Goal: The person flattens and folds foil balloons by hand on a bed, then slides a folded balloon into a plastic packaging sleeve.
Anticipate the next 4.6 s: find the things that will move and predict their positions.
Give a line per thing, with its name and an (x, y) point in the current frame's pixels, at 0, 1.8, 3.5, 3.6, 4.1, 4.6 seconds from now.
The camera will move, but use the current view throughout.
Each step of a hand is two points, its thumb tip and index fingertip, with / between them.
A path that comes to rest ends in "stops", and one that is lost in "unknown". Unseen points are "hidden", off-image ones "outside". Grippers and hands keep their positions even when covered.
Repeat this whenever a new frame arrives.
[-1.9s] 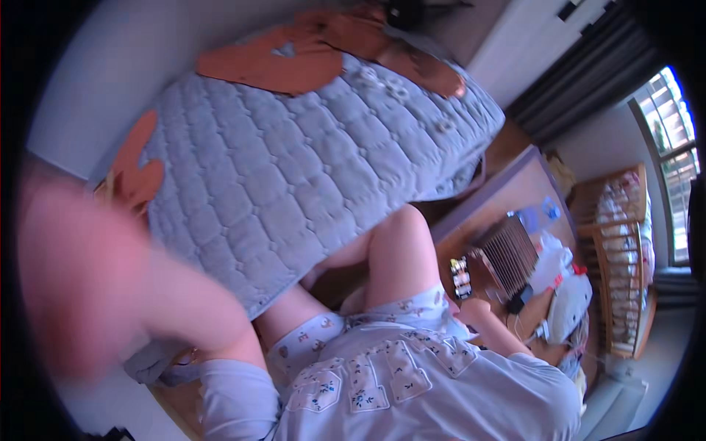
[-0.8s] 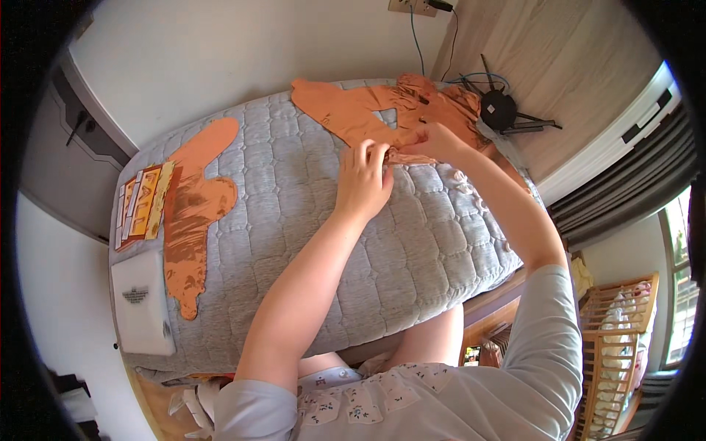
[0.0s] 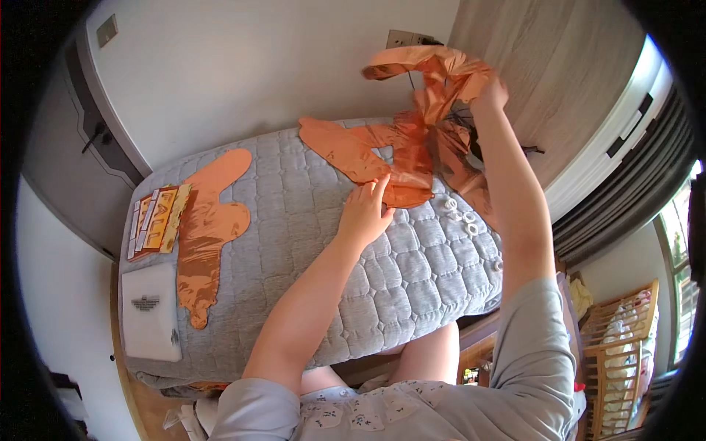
copper foil letter A balloon: (441, 79) (318, 245) (322, 201) stops
copper foil letter F balloon: (210, 223) (210, 223) (213, 227) (239, 198) (326, 151) (376, 245)
left hand: (390, 209)/(385, 175) (247, 261)/(221, 234) (223, 301)/(203, 292) (230, 297)/(217, 294) (227, 298)/(211, 291) (265, 304)/(254, 290)
right hand: (490, 72)/(485, 71) (334, 252)/(341, 212) (220, 237)/(222, 239) (254, 188)/(253, 190) (359, 188)/(344, 187) (379, 315)/(375, 303)

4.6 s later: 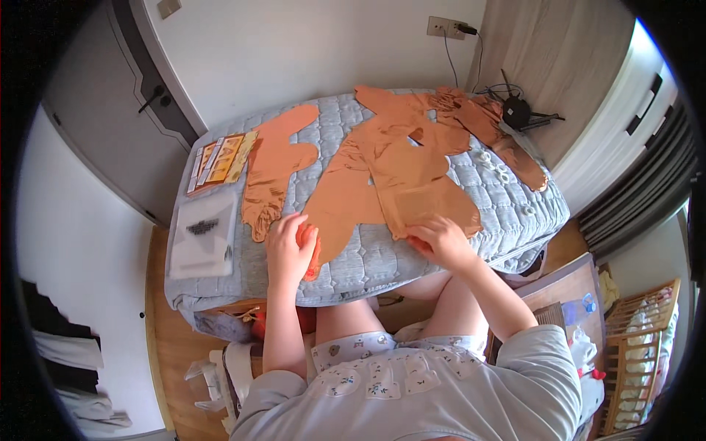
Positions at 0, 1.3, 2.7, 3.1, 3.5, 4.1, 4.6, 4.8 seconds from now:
left hand: (313, 230)/(303, 218) (325, 218)/(321, 204) (521, 178)/(519, 174) (523, 173)/(522, 168) (522, 170)/(521, 164) (527, 172)/(528, 169) (515, 175)/(520, 164) (518, 178)/(517, 159)
right hand: (414, 244)/(410, 231) (536, 193)/(530, 182) (523, 181)/(522, 177) (530, 175)/(525, 174) (529, 174)/(526, 173) (523, 180)/(525, 177) (529, 158)/(528, 152) (547, 129)/(545, 123)

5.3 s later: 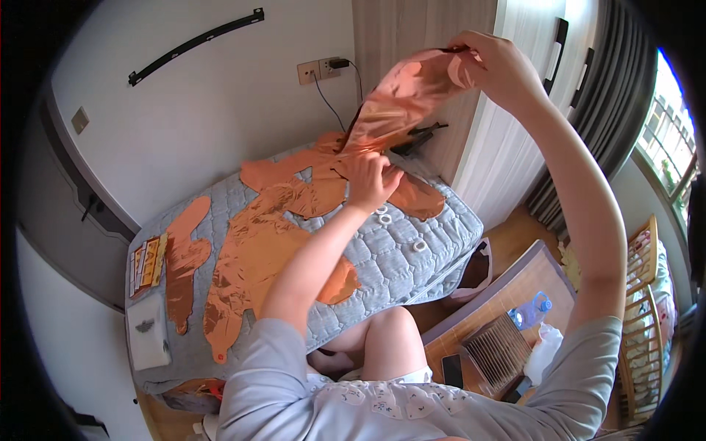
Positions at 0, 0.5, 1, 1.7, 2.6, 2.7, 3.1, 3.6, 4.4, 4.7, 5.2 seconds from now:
copper foil letter L balloon: (397, 101) (386, 132) (267, 197) (271, 288) stops
left hand: (398, 175)/(384, 155) (349, 158)/(343, 157) (226, 164)/(226, 154) (221, 339)/(220, 325) (224, 398)/(218, 403) (237, 389)/(235, 395) (240, 400)/(242, 402) (240, 402)/(241, 406) (241, 264)/(242, 248) (251, 249)/(241, 235) (253, 252)/(244, 238)
right hand: (468, 55)/(458, 42) (440, 52)/(426, 44) (293, 244)/(275, 231) (435, 228)/(435, 219) (324, 331)/(319, 330) (277, 391)/(272, 391) (242, 394)/(238, 391) (244, 393)/(242, 390) (285, 275)/(286, 262) (289, 278)/(290, 257) (289, 265)/(285, 251)

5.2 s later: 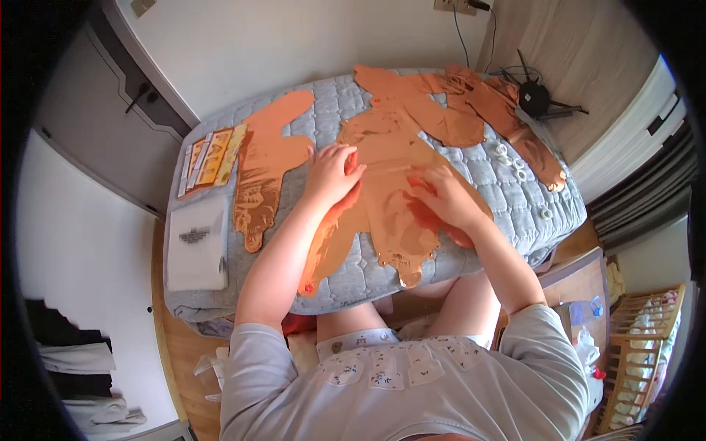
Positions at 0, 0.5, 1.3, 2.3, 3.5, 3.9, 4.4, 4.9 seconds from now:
thin clear straw: hidden hidden hidden (392, 170) (377, 175) (370, 177) stops
left hand: (362, 168)/(352, 149) (367, 155)/(359, 146) (361, 152)/(357, 145) (374, 190)/(356, 154) (332, 205)/(323, 166) (334, 195)/(319, 158) (351, 212)/(337, 161) (354, 217)/(339, 163)
right hand: (415, 193)/(412, 176) (354, 350)/(354, 348) (287, 315)/(283, 309) (435, 195)/(430, 176) (429, 199)/(421, 182) (425, 193)/(412, 183) stops

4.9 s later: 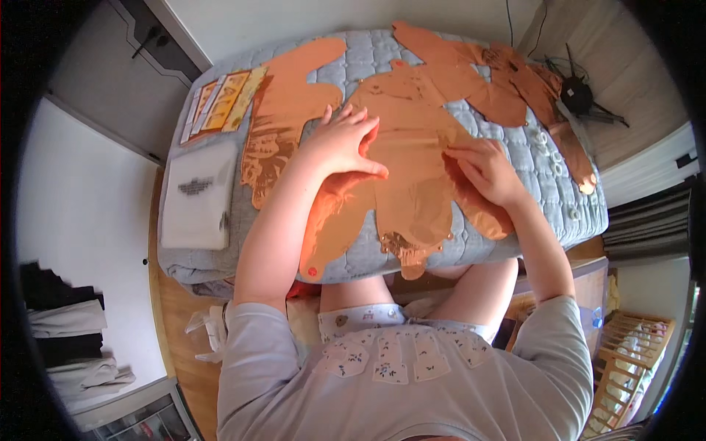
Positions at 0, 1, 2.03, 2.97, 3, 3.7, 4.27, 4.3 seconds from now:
copper foil letter A balloon: (392, 127) (406, 123) (400, 117) (376, 135) (391, 131) (405, 127) stops
copper foil letter L balloon: (414, 193) (416, 189) (411, 190) (387, 195) (400, 193) (411, 194) stops
left hand: (382, 178)/(372, 117) (396, 168)/(380, 109) (395, 169)/(380, 111) (381, 172)/(365, 116) (383, 172)/(367, 115) (395, 169)/(380, 111) stops
right hand: (468, 166)/(452, 153) (466, 150)/(455, 140) (434, 61)/(447, 42) (424, 74)/(425, 66) (423, 69)/(425, 61) (422, 77)/(411, 60) (415, 90)/(404, 67) (412, 91)/(402, 68)

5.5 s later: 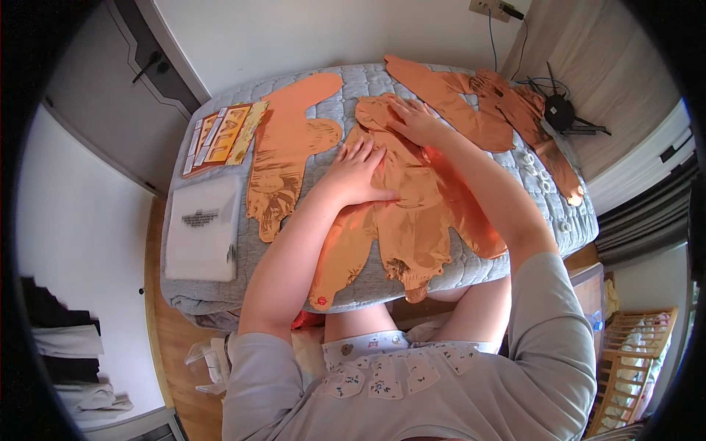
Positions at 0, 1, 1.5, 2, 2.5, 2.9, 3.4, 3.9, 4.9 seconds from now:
copper foil letter A balloon: (403, 160) (405, 159) (404, 159) (406, 160) (404, 159) (405, 160) (415, 158) (410, 163) (388, 168)
right hand: (389, 125)/(391, 100) (426, 125)/(425, 113) (418, 128)/(414, 123) (412, 113)/(409, 111) (399, 119)/(400, 112) (396, 115)/(399, 108) (410, 117)/(411, 94) (487, 208)/(497, 201) (418, 161)/(413, 137)

